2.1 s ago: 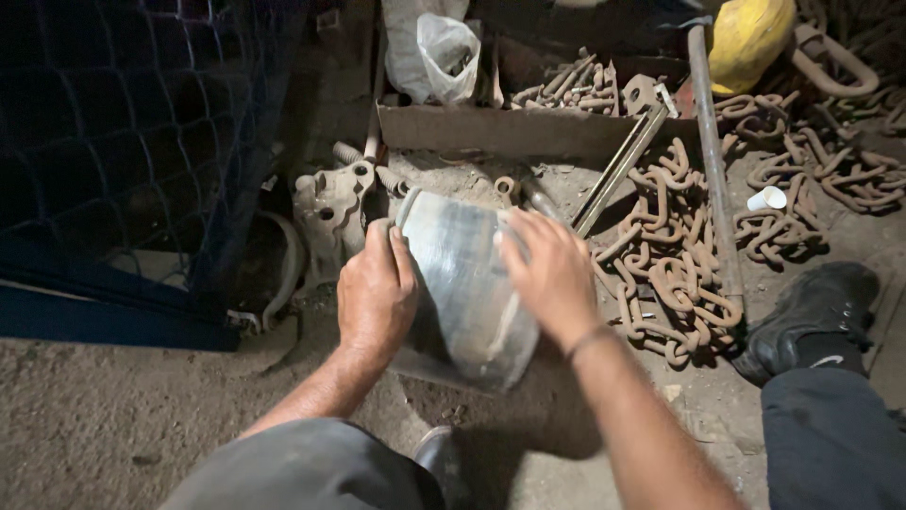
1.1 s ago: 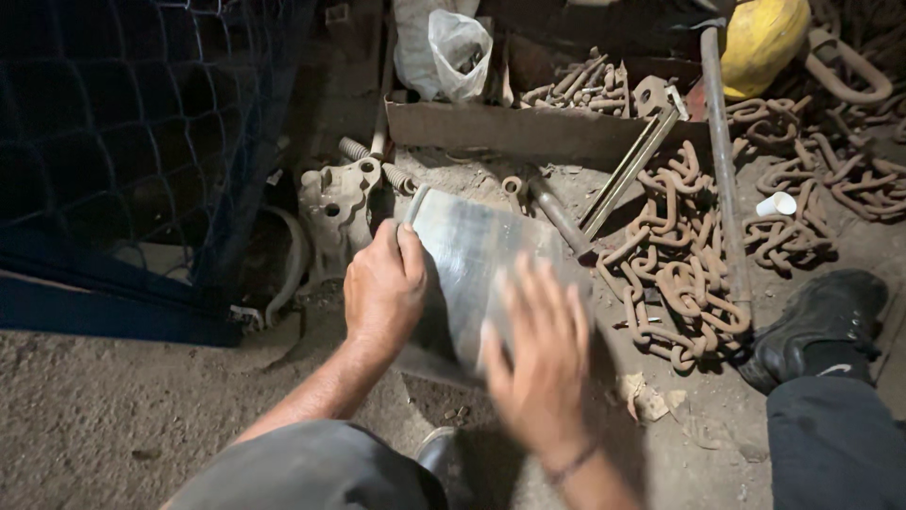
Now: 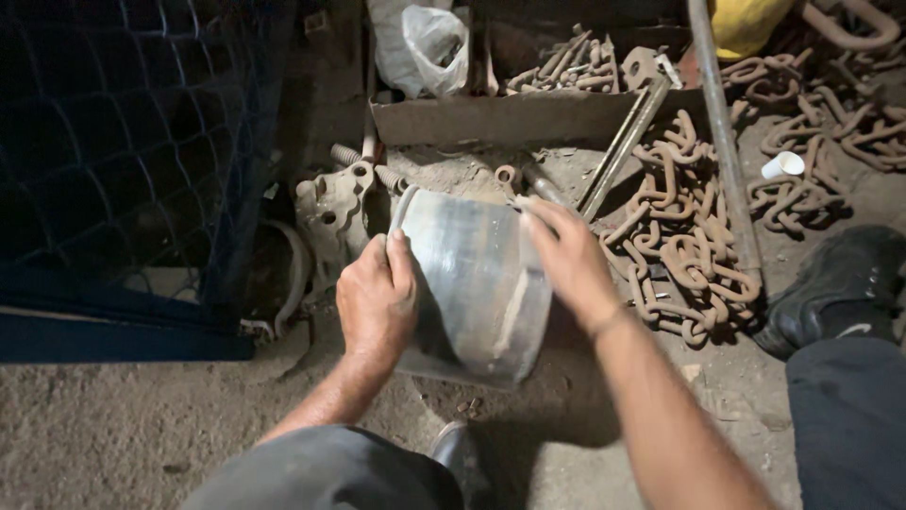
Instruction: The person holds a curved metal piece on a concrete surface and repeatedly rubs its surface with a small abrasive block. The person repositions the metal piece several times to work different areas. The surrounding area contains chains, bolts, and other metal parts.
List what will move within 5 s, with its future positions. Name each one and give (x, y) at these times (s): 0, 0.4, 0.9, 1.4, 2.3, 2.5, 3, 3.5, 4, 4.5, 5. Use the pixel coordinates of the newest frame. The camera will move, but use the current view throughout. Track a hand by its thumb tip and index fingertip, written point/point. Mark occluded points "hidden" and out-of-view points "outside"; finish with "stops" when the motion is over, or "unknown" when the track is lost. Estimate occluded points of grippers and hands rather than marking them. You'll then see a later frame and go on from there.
small gray abrasive block: (535, 238) (533, 313) (524, 283) (527, 222) (534, 269) (525, 233) (522, 236) (526, 218) (532, 236) (536, 243) (534, 255)
left hand: (399, 232)/(396, 262) (400, 228)/(399, 258) (393, 221)/(389, 251) stops
right hand: (525, 221)/(524, 200) (519, 302)/(525, 264) (511, 287)/(514, 259) (515, 208)/(522, 190) (511, 268)/(523, 246) (509, 210)/(523, 188) (509, 218)/(526, 200) (516, 206)/(530, 189) (523, 224)/(536, 205) (523, 229)/(540, 208) (521, 239)/(539, 218)

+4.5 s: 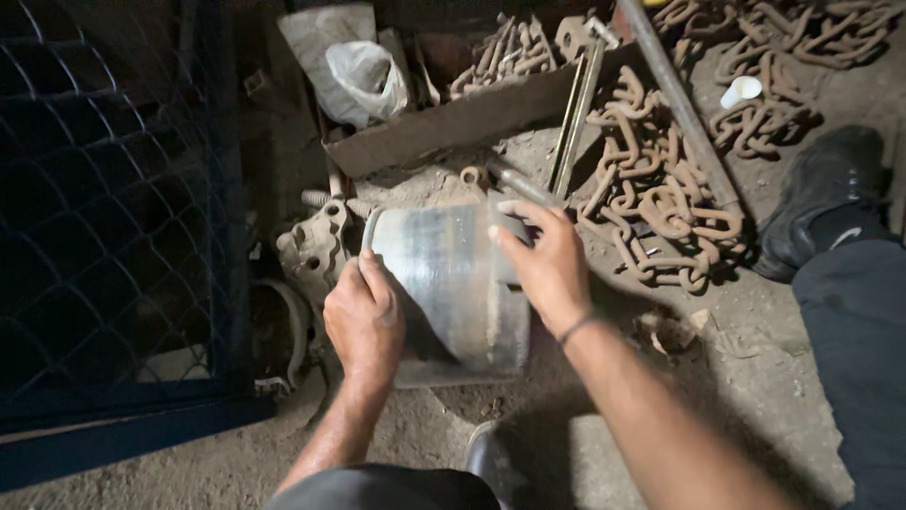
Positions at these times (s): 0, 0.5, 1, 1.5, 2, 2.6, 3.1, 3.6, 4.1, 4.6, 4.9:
small gray abrasive block: (510, 239) (510, 251) (512, 256) (513, 263) (516, 274) (512, 247) (513, 259) (510, 291) (512, 284) (512, 263) (507, 246)
right hand: (492, 229)/(504, 205) (493, 240)/(505, 215) (496, 250)/(505, 225) (497, 265)/(508, 239) (497, 274)/(510, 246) (495, 242)/(507, 220) (494, 262)/(509, 236) (499, 293)/(507, 253) (498, 289)/(507, 254) (493, 260)/(504, 231) (493, 247)/(502, 222)

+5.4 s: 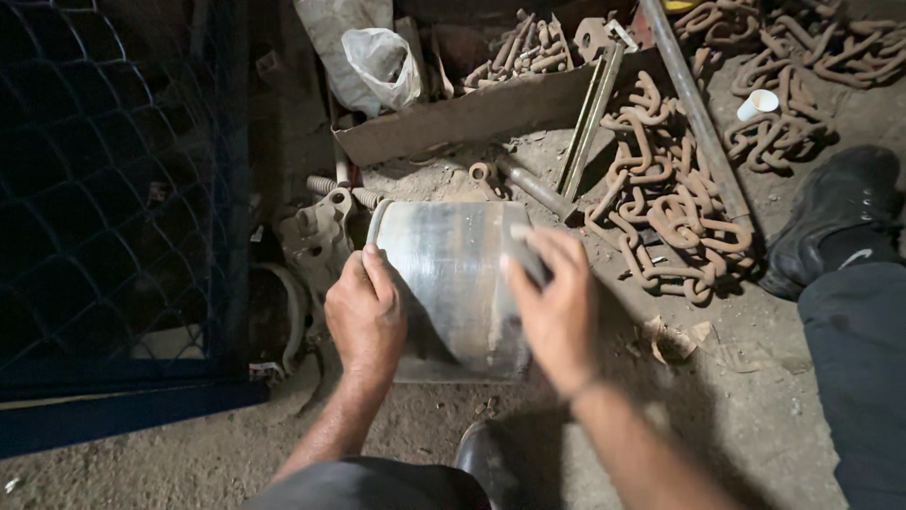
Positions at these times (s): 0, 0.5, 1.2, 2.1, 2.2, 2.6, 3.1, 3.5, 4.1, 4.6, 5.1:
small gray abrasive block: (524, 262) (521, 303) (522, 292) (508, 239) (509, 236) (513, 243) (519, 276) (516, 329) (514, 319) (520, 280) (515, 229)
left hand: (370, 249)/(381, 279) (377, 244)/(384, 266) (375, 243)/(383, 269) (374, 233)/(380, 258) (372, 232)/(379, 259) (377, 228)/(382, 254) (378, 228)/(384, 254) (377, 230)/(383, 253) (375, 232)/(380, 258) (374, 231)/(382, 251) (373, 238)/(381, 267)
right hand: (508, 270)/(519, 243) (505, 306)/(522, 272) (511, 303)/(507, 256) (490, 243)/(496, 215) (487, 244)/(492, 213) (499, 252)/(504, 223) (501, 280)/(505, 248) (498, 328)/(502, 290) (500, 327)/(504, 289) (500, 280)/(505, 242) (491, 226)/(494, 200)

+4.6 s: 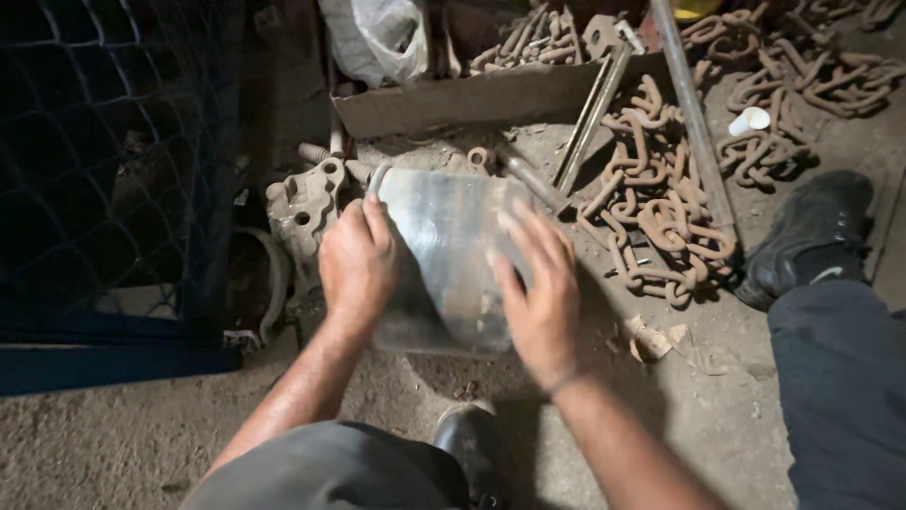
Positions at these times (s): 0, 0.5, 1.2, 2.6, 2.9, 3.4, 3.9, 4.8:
curved metal piece: (444, 261) (446, 263) (445, 266) (445, 263) (444, 267) (440, 267) (438, 271) (412, 270)
small gray abrasive block: (514, 259) (513, 210) (504, 291) (509, 227) (502, 302) (492, 219) (467, 281) (433, 304)
left hand: (373, 195)/(377, 217) (372, 202)/(375, 234) (373, 204)/(375, 234) (372, 198)/(374, 224) (370, 200)/(374, 224) (368, 223)/(371, 246) (376, 224)/(378, 246) (360, 266)/(363, 277)
right hand: (494, 258)/(504, 221) (491, 204)/(495, 179) (486, 292)/(492, 258) (489, 231)/(496, 205) (479, 295)/(484, 264) (477, 209)/(486, 187) (443, 284)/(435, 256) (419, 350)/(410, 304)

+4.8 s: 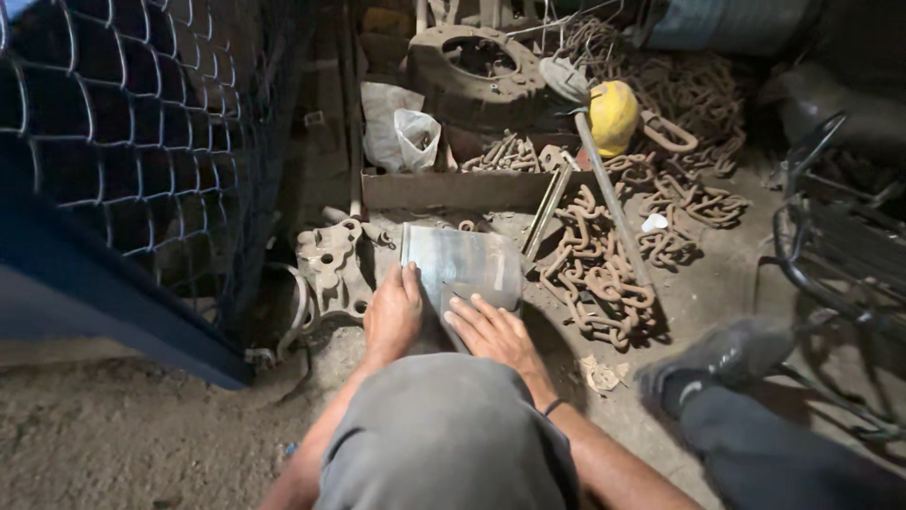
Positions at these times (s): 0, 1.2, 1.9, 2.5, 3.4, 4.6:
curved metal piece: (459, 278) (477, 298) (471, 282) (488, 288) stops
small gray abrasive block: (474, 315) (511, 256) (493, 245) (534, 214) (562, 224) (551, 206)
left hand: (410, 265)/(408, 276) (468, 211)/(459, 204) (447, 172)/(439, 183) (440, 180)/(436, 187) (433, 188)/(434, 193) (430, 187)/(436, 191)
right hand: (453, 358)/(452, 311) (490, 252)/(505, 218) (483, 242)/(500, 206) (526, 205)/(527, 192) (546, 244)/(549, 205) (527, 202)/(531, 179)

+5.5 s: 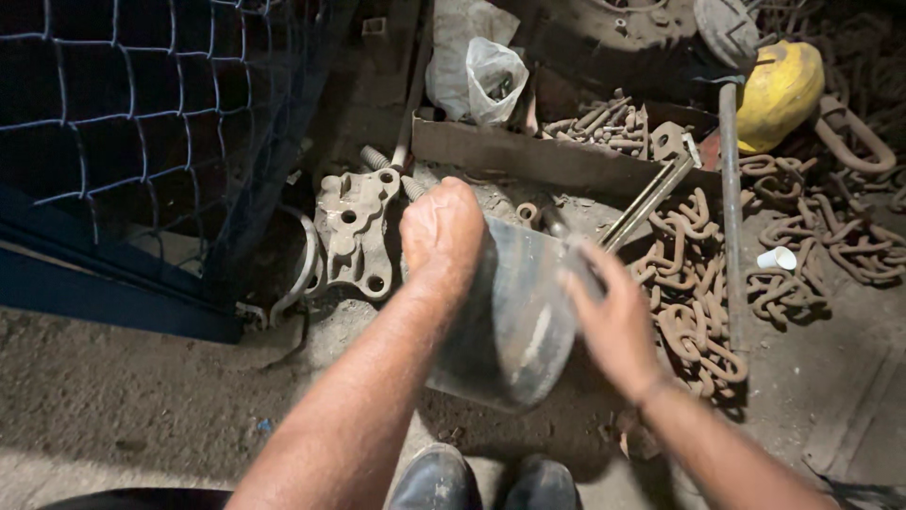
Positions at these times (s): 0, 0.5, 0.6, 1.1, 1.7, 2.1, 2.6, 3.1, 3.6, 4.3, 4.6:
small gray abrasive block: (582, 273) (568, 277) (569, 287) (558, 310) (556, 301) (559, 296) (570, 285) (576, 283) (559, 297) (557, 244) (558, 275)
left hand: (452, 202)/(456, 206) (454, 201)/(459, 206) (455, 199)/(458, 205) (456, 200)/(456, 204) (471, 190)/(459, 202) (473, 183)/(462, 196) (475, 180)/(464, 195) (476, 181)/(464, 194) (473, 181)/(462, 191) (462, 201)/(461, 199) (463, 205)/(462, 203)
right hand: (560, 287)/(572, 249) (563, 268)/(571, 244) (560, 278)/(566, 250) (553, 310)/(558, 277) (550, 299)/(559, 266) (553, 294)/(560, 262) (565, 284)/(565, 259) (567, 263)/(569, 250) (554, 267)/(563, 227) (542, 240)/(551, 212) (545, 275)/(551, 232)

